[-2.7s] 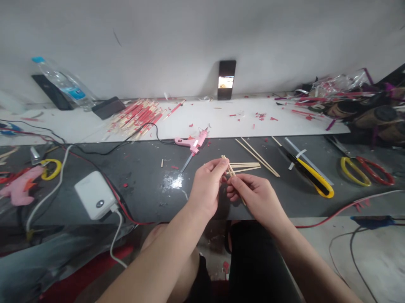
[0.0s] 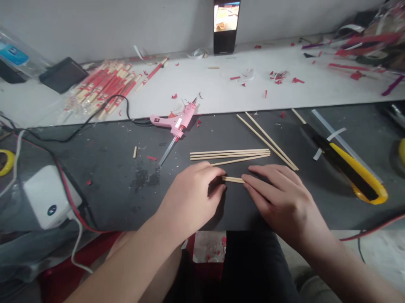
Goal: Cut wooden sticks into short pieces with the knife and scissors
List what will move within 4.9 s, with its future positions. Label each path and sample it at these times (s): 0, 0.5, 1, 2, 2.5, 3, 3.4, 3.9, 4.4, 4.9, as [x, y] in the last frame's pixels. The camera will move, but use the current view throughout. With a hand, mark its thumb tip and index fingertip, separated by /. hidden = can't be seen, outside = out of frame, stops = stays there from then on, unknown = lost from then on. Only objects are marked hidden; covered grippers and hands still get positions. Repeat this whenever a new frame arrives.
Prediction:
yellow and black utility knife: [347, 165] [347, 165] [347, 165] [347, 165] [346, 162] [350, 217] [279, 219] [272, 225] [263, 218] [268, 218]
long wooden stick: [234, 179] [234, 179] [239, 179] [248, 176] [252, 180] stops
left hand: [220, 184]/[226, 177] [219, 181]/[227, 185] [219, 180]/[227, 186] [243, 183]/[242, 195] [241, 181]/[248, 189] [241, 184]/[247, 192] [243, 182]/[250, 187] stops
right hand: [250, 187]/[242, 179] [250, 181]/[242, 179] [255, 183]/[247, 179] [255, 179]/[245, 183] [339, 172]/[344, 162] [333, 224]/[334, 231] [282, 236]/[279, 214] [271, 243]/[271, 219] [268, 246]/[268, 208] [274, 245]/[270, 207]

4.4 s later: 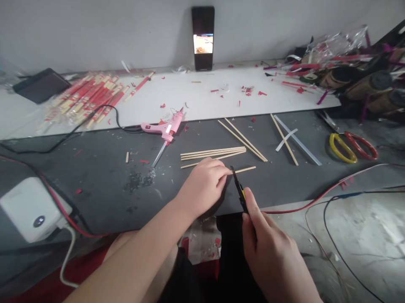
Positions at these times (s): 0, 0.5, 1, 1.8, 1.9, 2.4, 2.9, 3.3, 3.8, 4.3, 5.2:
right hand: [248, 220]/[247, 191] [252, 217]/[248, 190] [252, 215]/[247, 189] [256, 218]/[248, 189] [257, 220]/[248, 189] [261, 229]/[252, 195] [256, 217]/[247, 188] [256, 226]/[249, 193] stops

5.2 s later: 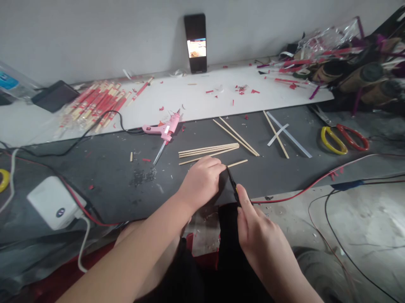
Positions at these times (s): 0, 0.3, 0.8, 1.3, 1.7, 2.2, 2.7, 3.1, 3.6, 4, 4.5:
yellow and black utility knife: [237, 196] [237, 193] [236, 193] [249, 207] [335, 131] [314, 141] stops
long wooden stick: [228, 166] [227, 167] [228, 166] [227, 168] [229, 168] [230, 166] [238, 190] [236, 216] [231, 171] [197, 145] [177, 134]
left hand: [218, 169]/[226, 174] [219, 169]/[226, 174] [217, 169]/[226, 175] [216, 170]/[226, 173] [219, 169]/[224, 172] [220, 171]/[222, 174] [227, 197]/[210, 204] [226, 220]/[198, 236] [215, 174]/[205, 154] [208, 154]/[217, 165] [178, 149]/[188, 163]
right hand: [247, 214]/[240, 187] [244, 208]/[240, 183] [241, 206]/[238, 182] [259, 230]/[256, 201] [339, 143]/[355, 125] [239, 164]/[236, 166] [271, 200]/[261, 198] [252, 228]/[265, 240] [247, 180]/[245, 187] [237, 169]/[231, 163] [241, 130]/[239, 129]

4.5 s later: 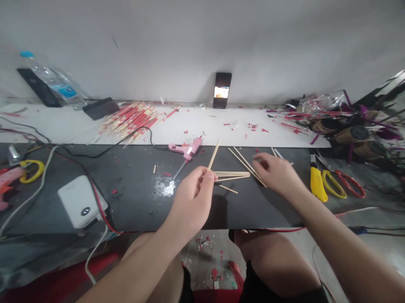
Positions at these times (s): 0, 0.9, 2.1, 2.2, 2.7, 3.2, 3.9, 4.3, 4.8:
scissors with yellow and red handles: [335, 178] [331, 177] hidden hidden [254, 222] [254, 225] [251, 225] [253, 225] [254, 227]
long wooden stick: [212, 160] [221, 168] [244, 190] [244, 191] [241, 191] [242, 194] stops
left hand: [213, 172]/[215, 184] [220, 181]/[224, 193] [233, 205]/[246, 233] [234, 206]/[249, 235] [235, 203]/[245, 224] [236, 206]/[242, 228] [237, 207]/[241, 229] [237, 207]/[240, 230] [237, 210]/[236, 232]
right hand: [255, 162]/[252, 159] [324, 178]/[351, 186] unknown

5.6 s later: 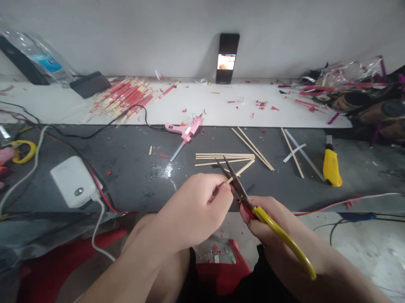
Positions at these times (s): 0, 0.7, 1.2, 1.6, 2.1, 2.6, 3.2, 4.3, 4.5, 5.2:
scissors with yellow and red handles: [252, 210] [255, 209] [257, 212] [259, 212] [259, 213] [258, 213] [264, 217] hidden hidden [259, 216]
long wooden stick: [239, 173] [243, 169] [245, 173] [247, 174] [246, 174] [250, 174] [256, 175] [259, 178] [260, 179] [251, 177]
left hand: [228, 184]/[218, 205] [232, 183]/[220, 203] [234, 186]/[218, 208] [238, 185]/[224, 208] [233, 187]/[228, 199] [237, 187]/[229, 205] [245, 184]/[243, 205] [238, 193]/[224, 212] [238, 195]/[223, 215] [235, 191]/[215, 213]
right hand: [252, 221]/[251, 225] [245, 216]/[255, 225] [244, 219]/[257, 227] [242, 218]/[253, 224] [247, 222]/[265, 229] [249, 217]/[268, 226] [253, 222]/[270, 228] unknown

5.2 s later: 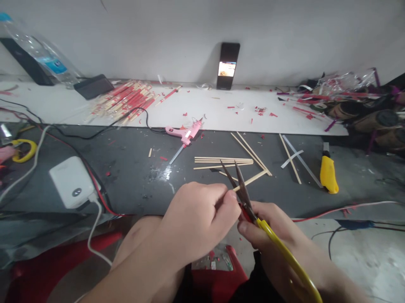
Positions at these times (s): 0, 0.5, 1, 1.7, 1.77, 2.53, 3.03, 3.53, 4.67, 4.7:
left hand: [232, 195]/[212, 217] [230, 189]/[216, 207] [233, 196]/[221, 211] [235, 196]/[223, 211] [235, 195]/[223, 210] [227, 196]/[217, 212] [230, 196]/[219, 213] [233, 194]/[222, 212] [236, 199]/[215, 217] [237, 199]/[215, 217]
right hand: [238, 225]/[248, 237] [247, 222]/[253, 239] [241, 218]/[242, 221] [247, 219]/[251, 232] [246, 219]/[252, 234] unknown

